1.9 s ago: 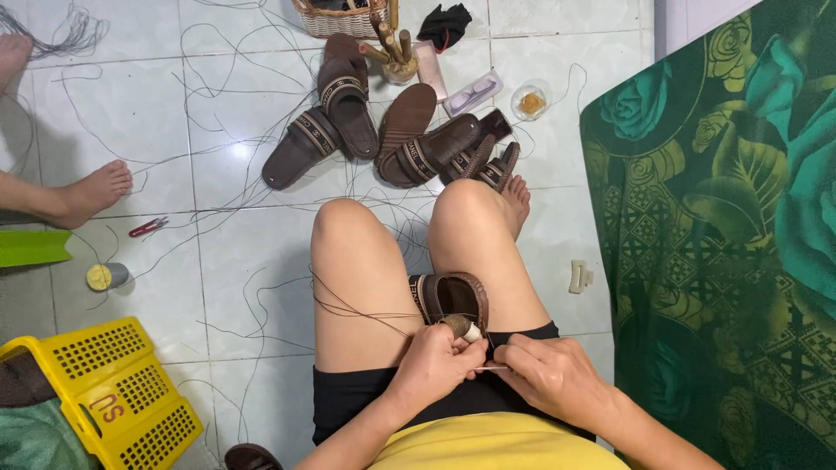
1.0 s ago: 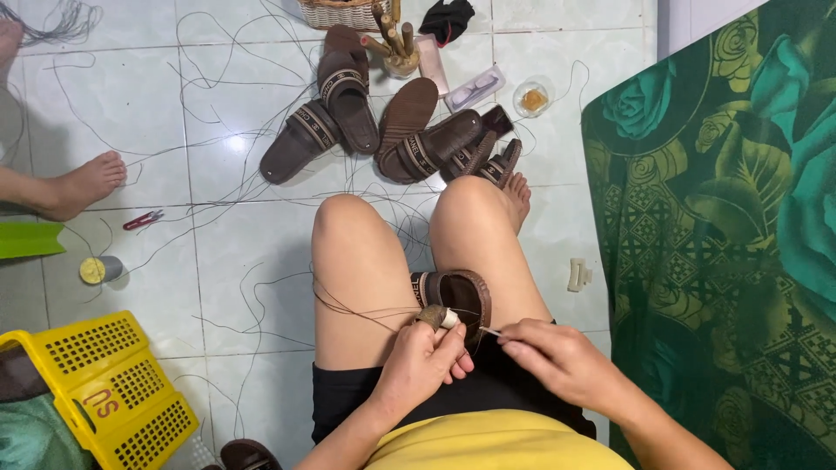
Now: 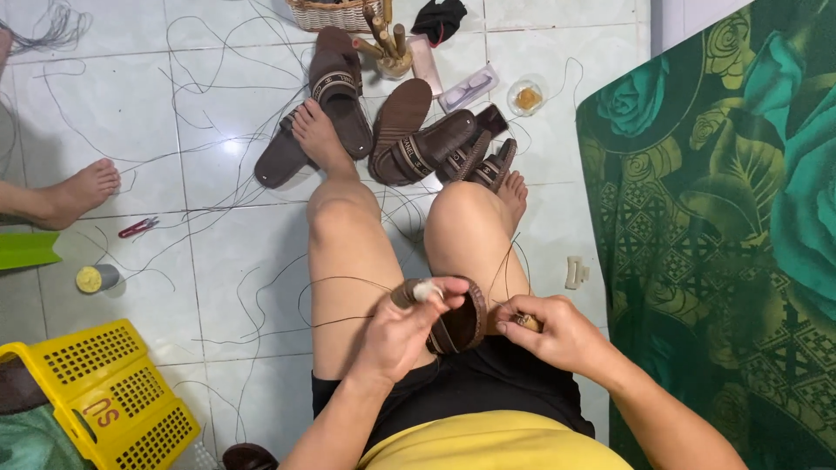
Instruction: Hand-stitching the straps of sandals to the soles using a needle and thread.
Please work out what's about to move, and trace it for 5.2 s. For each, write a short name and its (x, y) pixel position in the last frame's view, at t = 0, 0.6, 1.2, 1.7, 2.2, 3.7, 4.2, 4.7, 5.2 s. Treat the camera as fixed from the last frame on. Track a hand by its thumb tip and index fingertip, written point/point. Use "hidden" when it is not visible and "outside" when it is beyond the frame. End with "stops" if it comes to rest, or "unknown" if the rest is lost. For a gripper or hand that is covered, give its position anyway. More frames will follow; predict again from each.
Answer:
wooden-handled stitching awl: (525, 321) (515, 319) (532, 346) (511, 325) (514, 325) (513, 323) (520, 326) stops
long dark stitching thread: (353, 299) (358, 269) (363, 316) (365, 326) (339, 321) (341, 333) (353, 336) stops
left hand: (443, 305)/(445, 305) (456, 212)/(459, 224) (258, 311)/(271, 310) (305, 303)/(290, 292) (467, 306)/(455, 286) (458, 353)/(455, 356) (467, 340)/(460, 319) (456, 334)/(455, 320) (468, 342)/(474, 333)
right hand: (500, 327)/(499, 325) (487, 334)/(494, 340) (544, 366)/(519, 328) (513, 343)/(487, 318) (520, 344)/(490, 319) (518, 331)/(487, 317) (523, 335)/(491, 318) (525, 345)/(499, 318) (529, 343)/(493, 317)

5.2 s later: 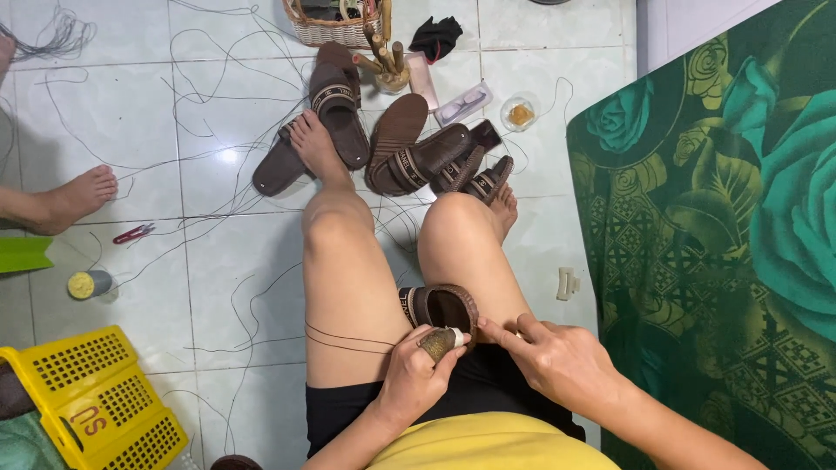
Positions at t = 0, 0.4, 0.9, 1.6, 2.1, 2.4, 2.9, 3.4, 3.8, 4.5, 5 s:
wooden-handled stitching awl: (512, 330) (505, 332) (500, 327) (553, 347) (513, 367) (493, 344) (786, 273) (506, 319) (500, 313) (499, 324) (505, 321)
long dark stitching thread: (350, 341) (348, 343) (346, 340) (351, 339) (356, 343) (355, 341) (508, 310) (339, 335) (347, 296) (347, 323) (327, 320)
left hand: (460, 346)/(465, 337) (460, 341)/(465, 335) (452, 333)/(446, 325) (452, 332)/(450, 319) (476, 341)/(459, 365) (457, 342)/(457, 380) (441, 340)/(445, 322) (438, 329)/(438, 328) (454, 207)/(458, 217) (207, 299)/(221, 309) (457, 305)/(446, 285)
right hand: (519, 347)/(484, 322) (521, 339)/(481, 324) (508, 331)/(475, 319) (533, 363)/(514, 330) (488, 368)/(488, 365) (498, 359)/(490, 339) (827, 217)/(808, 191) (489, 325)/(489, 321) (475, 326)/(473, 328) (506, 344)/(481, 316) (510, 339)/(479, 312)

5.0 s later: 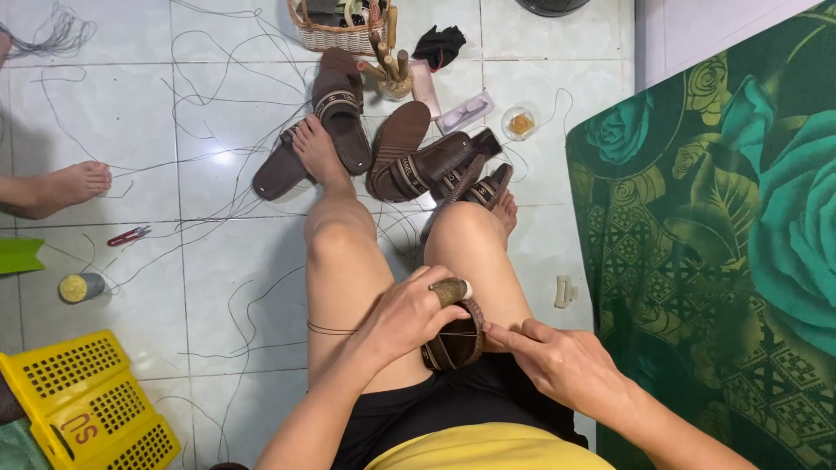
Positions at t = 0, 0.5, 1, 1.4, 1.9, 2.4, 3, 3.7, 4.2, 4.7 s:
wooden-handled stitching awl: (513, 333) (513, 332) (504, 331) (505, 332) (508, 338) (553, 348) (523, 380) (769, 280) (511, 321) (509, 315)
long dark stitching thread: (336, 329) (335, 329) (342, 334) (346, 340) (355, 345) (359, 340) (366, 348) (514, 327) (354, 341) (350, 301)
left hand: (466, 317)/(455, 296) (476, 309)/(467, 298) (464, 347)/(448, 337) (441, 360)/(435, 361) (462, 342)/(462, 335) (461, 323)/(460, 314) (486, 358)/(469, 383) (448, 340)/(449, 329) (454, 339)/(452, 337) (437, 194)/(440, 202)
right hand: (517, 351)/(488, 323) (526, 346)/(491, 327) (508, 344)/(487, 326) (511, 344)/(488, 326) (515, 346)/(488, 328) (564, 364)/(539, 335) (500, 383)/(504, 372) (796, 237)/(788, 217) (498, 325)/(501, 319) (482, 324)/(484, 327)

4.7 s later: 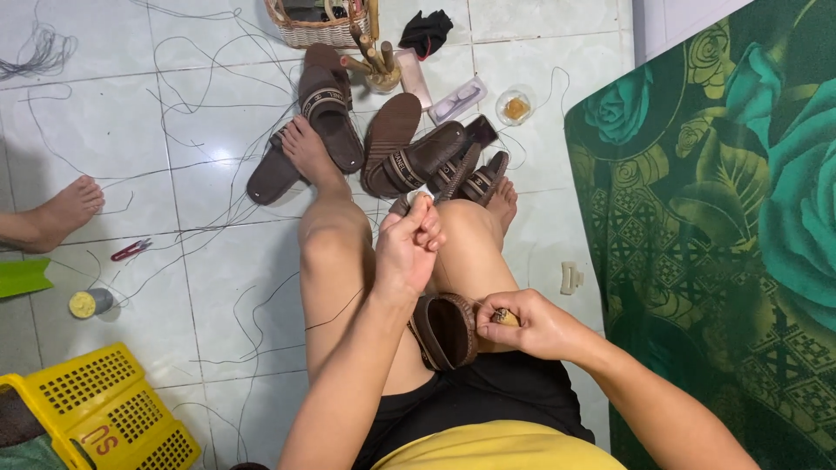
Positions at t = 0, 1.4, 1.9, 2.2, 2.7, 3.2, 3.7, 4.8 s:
brown slide sandal with patterned strap: (444, 329) (455, 356) (455, 356) (454, 357) (458, 350) (453, 339) (457, 351) (453, 342)
wooden-handled stitching awl: (504, 317) (535, 386) (539, 380) (518, 382) (527, 376) (521, 367) (521, 377) (554, 393)
long dark stitching thread: (340, 313) (386, 410) (404, 384) (389, 379) (370, 340) (366, 335) (363, 354) (366, 371)
left hand: (423, 197)/(427, 205) (301, 442)/(301, 423) (404, 337)/(409, 333) (337, 340)/(327, 322) (493, 393)/(467, 384) (496, 379)/(479, 363) (453, 394)/(447, 389) (487, 372)/(479, 378)
right hand: (477, 328)/(479, 331) (513, 397)/(497, 341) (541, 393)/(523, 361) (519, 396)/(499, 370) (537, 393)/(501, 366) (528, 376)/(497, 360) (523, 382)/(498, 370) (548, 403)/(514, 378)

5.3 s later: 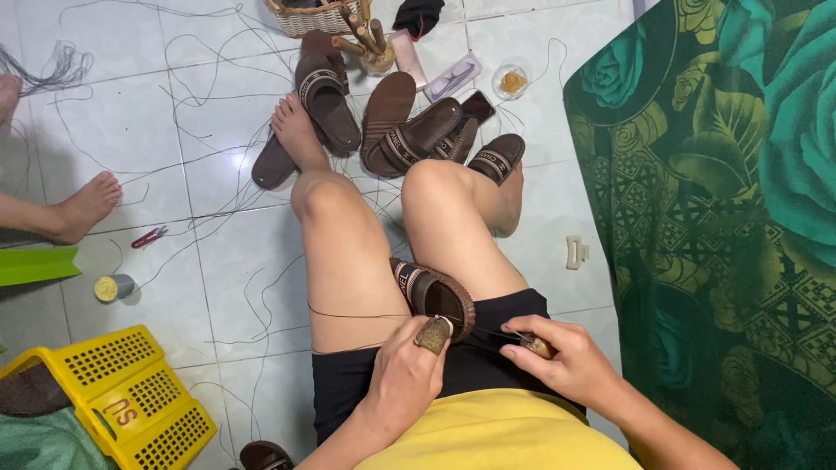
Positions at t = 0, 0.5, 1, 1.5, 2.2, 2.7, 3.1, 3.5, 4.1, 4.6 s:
wooden-handled stitching awl: (534, 345) (505, 362) (486, 340) (497, 334) (513, 324) (517, 322) (487, 321) (495, 317) (506, 320) (495, 319)
long dark stitching thread: (359, 316) (359, 317) (357, 316) (479, 334) (336, 292) (340, 276) (354, 307) (318, 303) (343, 306) (338, 308)
left hand: (443, 340)/(444, 328) (470, 341)/(452, 365) (450, 336)/(446, 357) (435, 325)/(438, 310) (425, 228)/(431, 249) (448, 261)/(450, 275) (254, 281)/(271, 295) (414, 310)/(399, 276) (473, 327)/(452, 310) (444, 333)/(433, 317)
right hand: (508, 352)/(507, 330) (478, 368)/(488, 357) (487, 351)/(484, 334) unknown

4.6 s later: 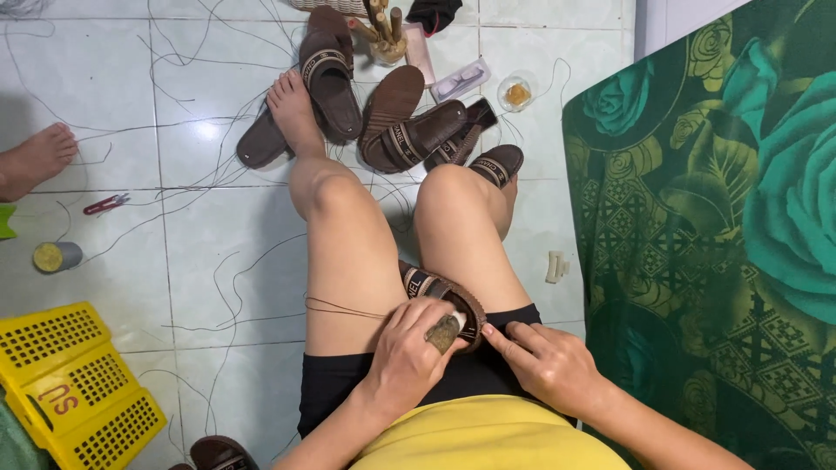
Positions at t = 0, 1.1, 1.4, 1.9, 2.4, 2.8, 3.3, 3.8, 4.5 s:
wooden-handled stitching awl: (507, 334) (508, 336) (509, 337) (535, 351) (532, 367) (493, 348) (766, 290) (523, 332) (525, 338)
long dark stitching thread: (347, 309) (364, 322) (361, 321) (358, 314) (366, 326) (364, 325) (518, 321) (344, 312) (350, 280)
left hand: (456, 344)/(446, 327) (469, 354)/(477, 354) (461, 342)/(462, 329) (466, 306)/(462, 297) (479, 356)/(465, 366) (467, 343)/(461, 373) (451, 335)/(456, 313) (454, 327)/(454, 319) (466, 291)/(484, 302)
right hand: (509, 342)/(485, 327) (513, 343)/(486, 325) (514, 343)/(487, 328) (568, 377)/(535, 342) (501, 368)/(503, 363) (501, 363)/(495, 343) (803, 260)/(804, 230) (498, 342)/(497, 342) (494, 355)/(493, 358)

